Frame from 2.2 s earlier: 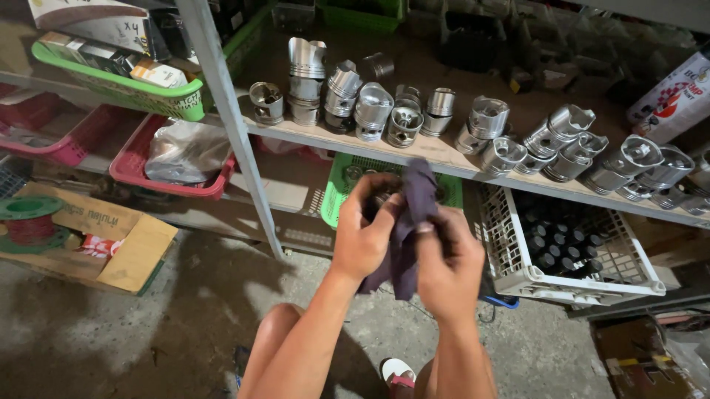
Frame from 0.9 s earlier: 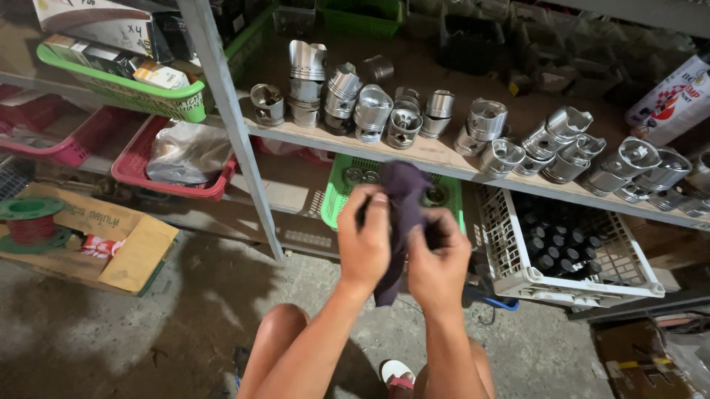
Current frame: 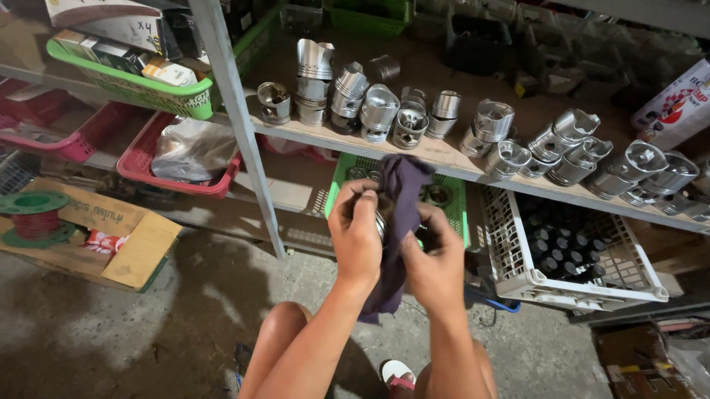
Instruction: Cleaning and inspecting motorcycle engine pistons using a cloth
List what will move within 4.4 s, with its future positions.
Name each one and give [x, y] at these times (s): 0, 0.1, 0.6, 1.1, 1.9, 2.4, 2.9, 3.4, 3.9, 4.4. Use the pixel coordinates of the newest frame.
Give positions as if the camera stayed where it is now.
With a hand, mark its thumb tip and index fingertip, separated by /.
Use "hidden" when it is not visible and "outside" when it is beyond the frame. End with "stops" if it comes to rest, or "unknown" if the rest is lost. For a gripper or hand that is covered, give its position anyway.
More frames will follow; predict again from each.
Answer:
dark purple cloth: [399, 222] [398, 233] [401, 228] [405, 227] [408, 234] [405, 236] [402, 232] [408, 235] stops
metal engine piston: [377, 219] [378, 222] [378, 221] [381, 216] [383, 226] [384, 229] [380, 230] [386, 232] stops
left hand: [371, 199]/[381, 195] [374, 202]/[384, 197] [373, 202]/[383, 197] [379, 207]/[389, 200] [378, 209]/[387, 201] [380, 212]/[389, 202] [376, 212]/[385, 202] [385, 218]/[394, 212] [383, 209]/[390, 205] [382, 206]/[392, 201]
right hand: [401, 232]/[401, 222] [400, 224]/[401, 235] [404, 239]/[401, 231] [403, 236]/[405, 226] [410, 227]/[403, 227] [414, 225]/[416, 212] [409, 225]/[414, 211] [421, 227]/[412, 216] [416, 215]/[429, 201] [413, 230]/[409, 223]

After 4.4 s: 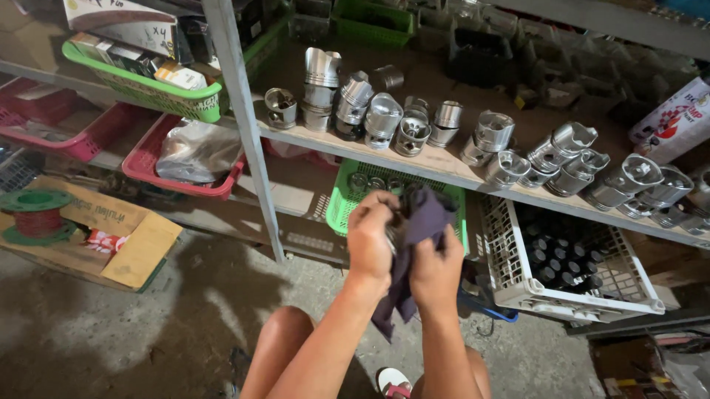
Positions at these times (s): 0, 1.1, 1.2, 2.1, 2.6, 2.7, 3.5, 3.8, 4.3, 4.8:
dark purple cloth: [414, 242] [406, 239] [403, 236] [408, 239] [409, 239] [410, 238] [428, 239] [438, 229] [428, 227] [431, 225]
metal engine piston: [393, 233] [388, 239] [382, 234] [391, 225] [382, 222] [381, 221] [404, 218] [398, 218] [389, 216] [385, 215]
left hand: [390, 213]/[400, 207] [390, 224]/[398, 218] [381, 222]/[389, 218] [384, 198]/[396, 204] [362, 187]/[379, 193] [359, 187]/[380, 193] [431, 213]/[421, 191] [425, 210]/[423, 201] [411, 206]/[408, 202] [408, 206]/[405, 200]
right hand: [419, 237]/[415, 230] [417, 232]/[415, 216] [409, 238]/[410, 220] [406, 240]/[412, 230] [403, 243]/[410, 215] [403, 243]/[416, 213] [430, 245]/[438, 223] [417, 246]/[435, 215] [413, 244]/[419, 222] [416, 242]/[436, 205]

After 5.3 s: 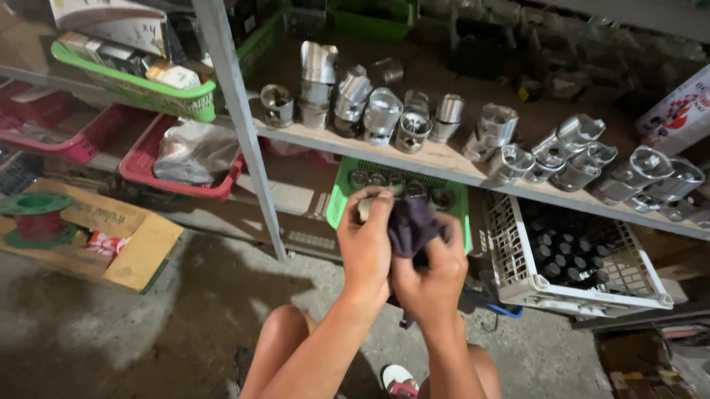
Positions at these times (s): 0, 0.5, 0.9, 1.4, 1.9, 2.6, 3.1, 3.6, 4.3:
dark purple cloth: [413, 231] [415, 236] [413, 243] [415, 243] [411, 253] [435, 269] [426, 263] [394, 240] [414, 261]
left hand: [392, 196]/[388, 190] [396, 191]/[402, 196] [394, 191]/[403, 202] [402, 193]/[406, 206] [398, 191]/[405, 204] [354, 177]/[374, 181] [347, 181]/[368, 182] [336, 180]/[361, 178] [341, 180]/[367, 184]
right hand: [400, 235]/[402, 226] [411, 228]/[414, 219] [410, 231]/[424, 250] [417, 234]/[427, 254] [415, 237]/[423, 258] [461, 233]/[451, 257] [431, 235]/[445, 209] [394, 248]/[391, 221] [424, 240]/[418, 230]

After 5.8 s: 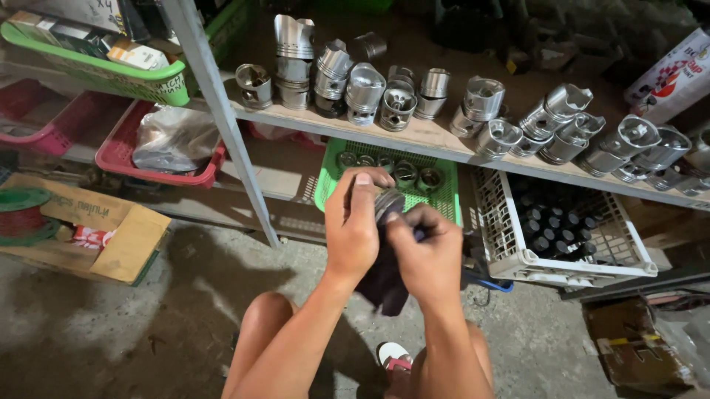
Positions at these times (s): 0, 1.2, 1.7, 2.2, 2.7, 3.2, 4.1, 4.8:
dark purple cloth: [385, 272] [385, 216] [380, 249] [373, 232] [381, 244] [392, 249] [379, 227] [384, 238]
metal engine piston: [386, 206] [362, 186] [369, 206] [349, 192] [363, 204] [369, 209] [359, 199] [361, 203]
left hand: [364, 175]/[390, 187] [383, 173]/[384, 169] [363, 176]/[376, 180] [349, 174]/[363, 175] [367, 181]/[382, 186] [374, 183]/[386, 187] stops
right hand: [389, 223]/[395, 236] [398, 212]/[396, 196] [394, 210]/[388, 201] [379, 230]/[377, 210] [388, 218]/[386, 204] [404, 208]/[399, 203] [381, 223]/[384, 213] [389, 213]/[392, 210]

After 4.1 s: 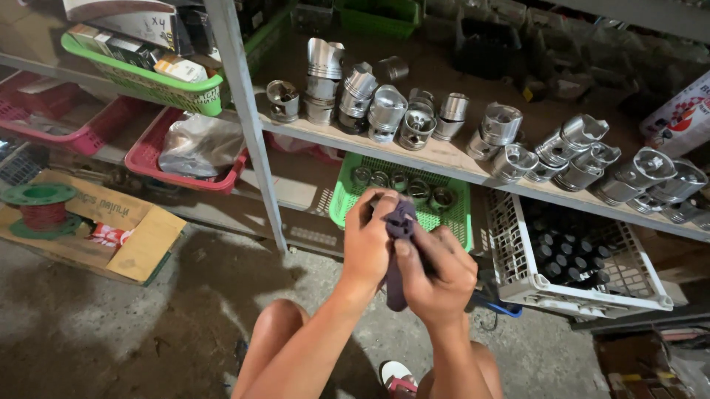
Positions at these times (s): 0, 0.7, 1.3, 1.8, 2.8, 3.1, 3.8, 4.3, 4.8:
dark purple cloth: [397, 241] [401, 252] [397, 257] [401, 268] [414, 259] [417, 261] [421, 225] [425, 213] [443, 259]
metal engine piston: [379, 213] [381, 217] [379, 212] [385, 217] [390, 204] [388, 212] [394, 215] [399, 216] [440, 230]
left hand: [396, 197]/[406, 200] [395, 199]/[406, 203] [388, 202]/[400, 205] [399, 209]/[410, 209] [403, 189]/[399, 184] [389, 184]/[390, 187] [388, 195]/[408, 184] [419, 203]/[416, 189] [436, 242]/[441, 223]
right hand: [399, 238]/[403, 228] [407, 229]/[410, 226] [405, 240]/[410, 223] [423, 230]/[425, 218] [412, 223]/[421, 208] [445, 214]/[441, 206] [409, 238]/[425, 207] [433, 220]/[431, 192] [477, 213]/[454, 204]

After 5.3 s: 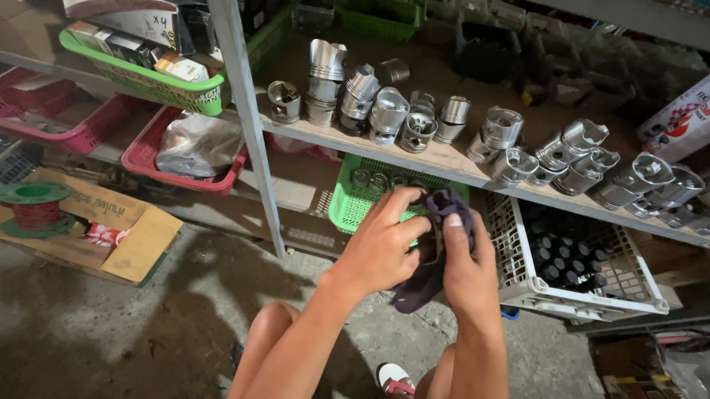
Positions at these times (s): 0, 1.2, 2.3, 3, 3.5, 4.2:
dark purple cloth: [435, 255] [430, 257] [458, 251] [400, 279] [424, 259] [375, 304]
metal engine piston: [429, 238] [427, 232] [422, 219] [404, 216] [387, 206] [381, 214]
left hand: [417, 248]/[426, 230] [417, 239]/[425, 226] [439, 251]/[423, 194] [399, 195]/[424, 201] [352, 171]/[393, 171] [333, 183]/[388, 197]
right hand: [452, 220]/[442, 211] [451, 216]/[447, 197] [487, 213]/[481, 197] [405, 240]/[401, 250] [454, 227]/[449, 217] [375, 275]/[368, 262]

